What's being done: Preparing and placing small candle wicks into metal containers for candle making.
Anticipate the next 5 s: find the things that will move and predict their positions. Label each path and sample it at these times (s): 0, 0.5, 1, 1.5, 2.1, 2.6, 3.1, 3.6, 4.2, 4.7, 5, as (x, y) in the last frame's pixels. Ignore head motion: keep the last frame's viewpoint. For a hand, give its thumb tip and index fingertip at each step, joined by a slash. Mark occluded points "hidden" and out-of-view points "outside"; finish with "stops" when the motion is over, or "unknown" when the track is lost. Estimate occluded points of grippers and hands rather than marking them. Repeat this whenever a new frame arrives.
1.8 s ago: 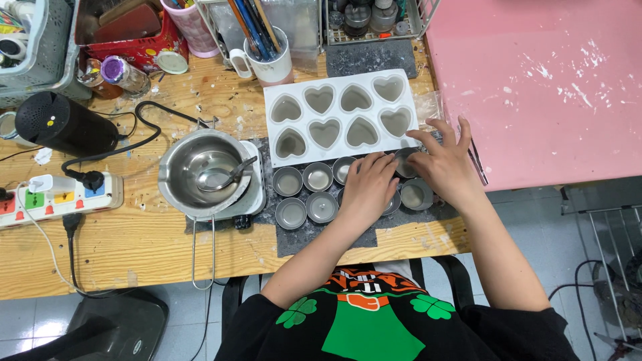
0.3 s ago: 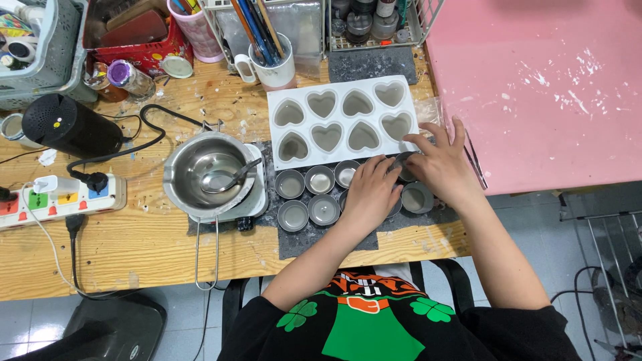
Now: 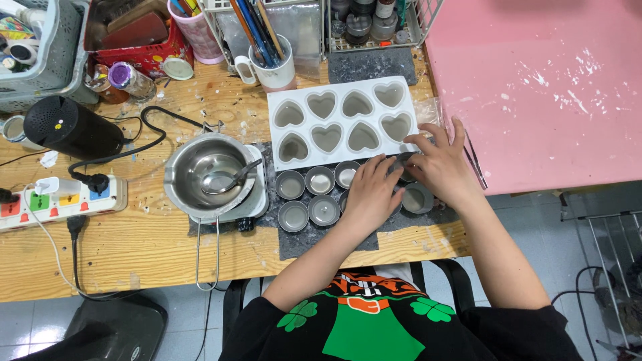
small candle wick with metal tab: hidden hidden hidden hidden hidden hidden hidden hidden (447, 165) (457, 173) (440, 190)
left hand: (400, 191)/(398, 168) (418, 199)/(401, 167) (418, 198)/(400, 167) (418, 197)/(400, 169) (416, 196)/(398, 166) (412, 192)/(399, 165) (409, 191)/(401, 166) (407, 190)/(402, 165) (411, 189)/(405, 163) (401, 186)/(401, 158) (425, 202)/(425, 178)
right hand: (410, 174)/(412, 167) (409, 174)/(411, 168) (411, 173)/(412, 167) (412, 174)/(414, 168) (413, 173)/(414, 168) (428, 160)/(429, 154) (451, 161)/(451, 155) (441, 178)/(444, 169) (444, 172)/(448, 167) (462, 178)/(473, 166) (448, 195)/(451, 188)

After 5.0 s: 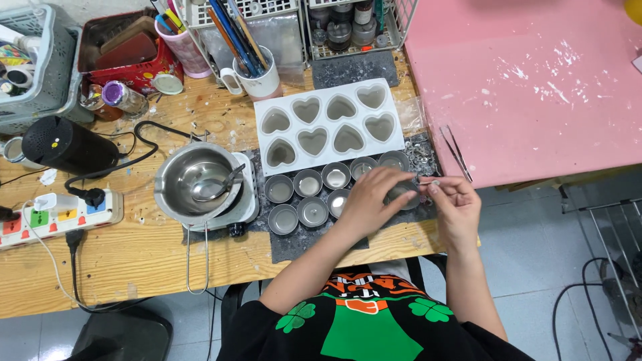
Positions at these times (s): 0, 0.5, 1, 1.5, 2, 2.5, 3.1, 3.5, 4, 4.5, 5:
small candle wick with metal tab: (425, 183) (416, 188) (416, 189) (413, 189) (416, 189) (409, 194) (410, 195) (410, 192) (422, 195) (432, 202) (429, 205)
left hand: (410, 195)/(408, 172) (405, 192)/(409, 182) (405, 198)/(409, 188) (406, 194)/(406, 183) (409, 196)/(410, 188) (405, 197)/(404, 191) (407, 202)/(403, 195) (404, 200)/(403, 193) (414, 208)/(416, 197) (422, 216)/(425, 204) (421, 214)/(424, 200)
right hand: (434, 188)/(436, 181) (426, 196)/(427, 189) (417, 195)/(421, 187) (419, 199)/(419, 185) (423, 194)/(418, 186) (414, 201)/(414, 189) (413, 200)/(416, 191) (412, 200)/(413, 190) (424, 208)/(424, 197) (437, 214)/(437, 205) (438, 212)/(441, 206)

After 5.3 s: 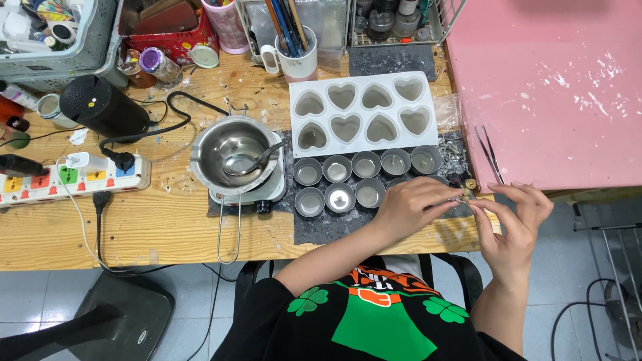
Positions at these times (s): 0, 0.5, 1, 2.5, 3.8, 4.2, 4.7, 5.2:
small candle wick with metal tab: (462, 200) (473, 200) (440, 195) (368, 194) (370, 194) hidden hidden hidden
left hand: (454, 206)/(461, 192) (436, 189)/(442, 170) (397, 205)/(400, 193) (360, 231)/(358, 209) stops
right hand: (472, 209)/(474, 202) (480, 207)/(483, 202) (448, 201)/(453, 196) (372, 198)/(371, 193) (374, 193)/(377, 189) (376, 199)/(376, 196) (374, 200)/(375, 196) (369, 197)/(375, 195)

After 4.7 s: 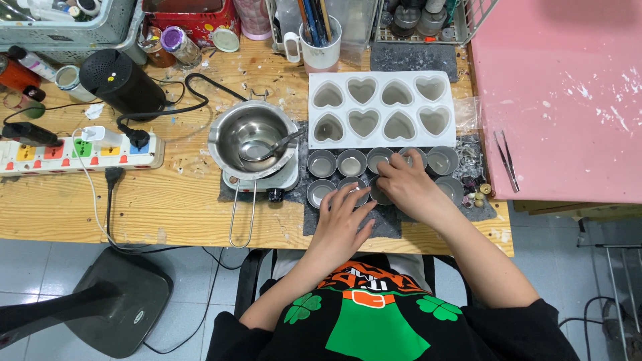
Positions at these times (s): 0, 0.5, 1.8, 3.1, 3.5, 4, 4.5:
left hand: (372, 225)/(372, 203) (371, 224)/(371, 203) (375, 223)/(376, 201) (377, 223)/(377, 201) (376, 221)/(373, 196) (380, 213)/(378, 191) (387, 208)/(385, 176)
right hand: (387, 193)/(388, 190) (382, 190)/(388, 189) (384, 196)/(388, 193) (385, 196)/(386, 191) (429, 180)/(432, 171) (504, 178)/(507, 174) (477, 172)/(481, 159)

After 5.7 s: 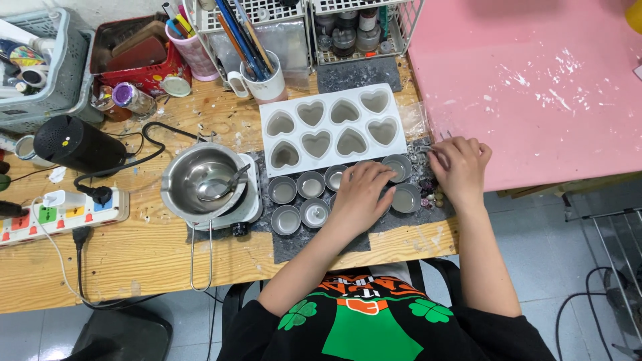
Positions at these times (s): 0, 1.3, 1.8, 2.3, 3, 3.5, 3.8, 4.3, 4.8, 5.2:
small candle wick with metal tab: (425, 149) (410, 202) (410, 203) (408, 202) (344, 222) (283, 222) stops
left hand: (393, 192)/(393, 173) (403, 213)/(406, 198) (398, 209)/(403, 198) (397, 209)/(400, 199) (336, 242)/(332, 223) (287, 240)/(269, 220) (292, 238)/(273, 218) (293, 240)/(276, 219) (292, 240)/(279, 222) (293, 241)/(280, 224)
right hand: (430, 156)/(435, 149) (419, 206)/(422, 199) (416, 205)/(419, 200) (414, 209)/(416, 202) (356, 225)/(354, 220) (290, 224)/(288, 219) (286, 223)/(288, 219) stops

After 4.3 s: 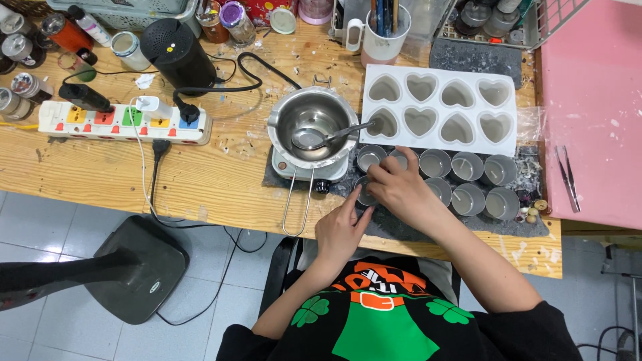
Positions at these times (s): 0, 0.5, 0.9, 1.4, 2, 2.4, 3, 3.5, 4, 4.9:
metal tweezers: (568, 178) (568, 178) (568, 178) (568, 178) (568, 178) (568, 178) (568, 178) (569, 184) (546, 213) (493, 210)
left hand: (371, 213)/(359, 187) (371, 213)/(361, 191) (372, 214)/(362, 192) (373, 214)/(364, 189) (378, 215)/(377, 191) (411, 213)/(417, 200) (441, 210)/(441, 203) (466, 210)/(469, 188) (469, 223)/(472, 183) (466, 222)/(469, 182)
right hand: (376, 198)/(375, 193) (373, 198)/(373, 190) (373, 197)/(374, 191) (406, 195)/(403, 181) (563, 197)/(566, 191) (567, 201)/(572, 196) (506, 208)/(513, 196) (566, 195)/(581, 190) (554, 212)/(559, 209) (501, 214)/(514, 211)

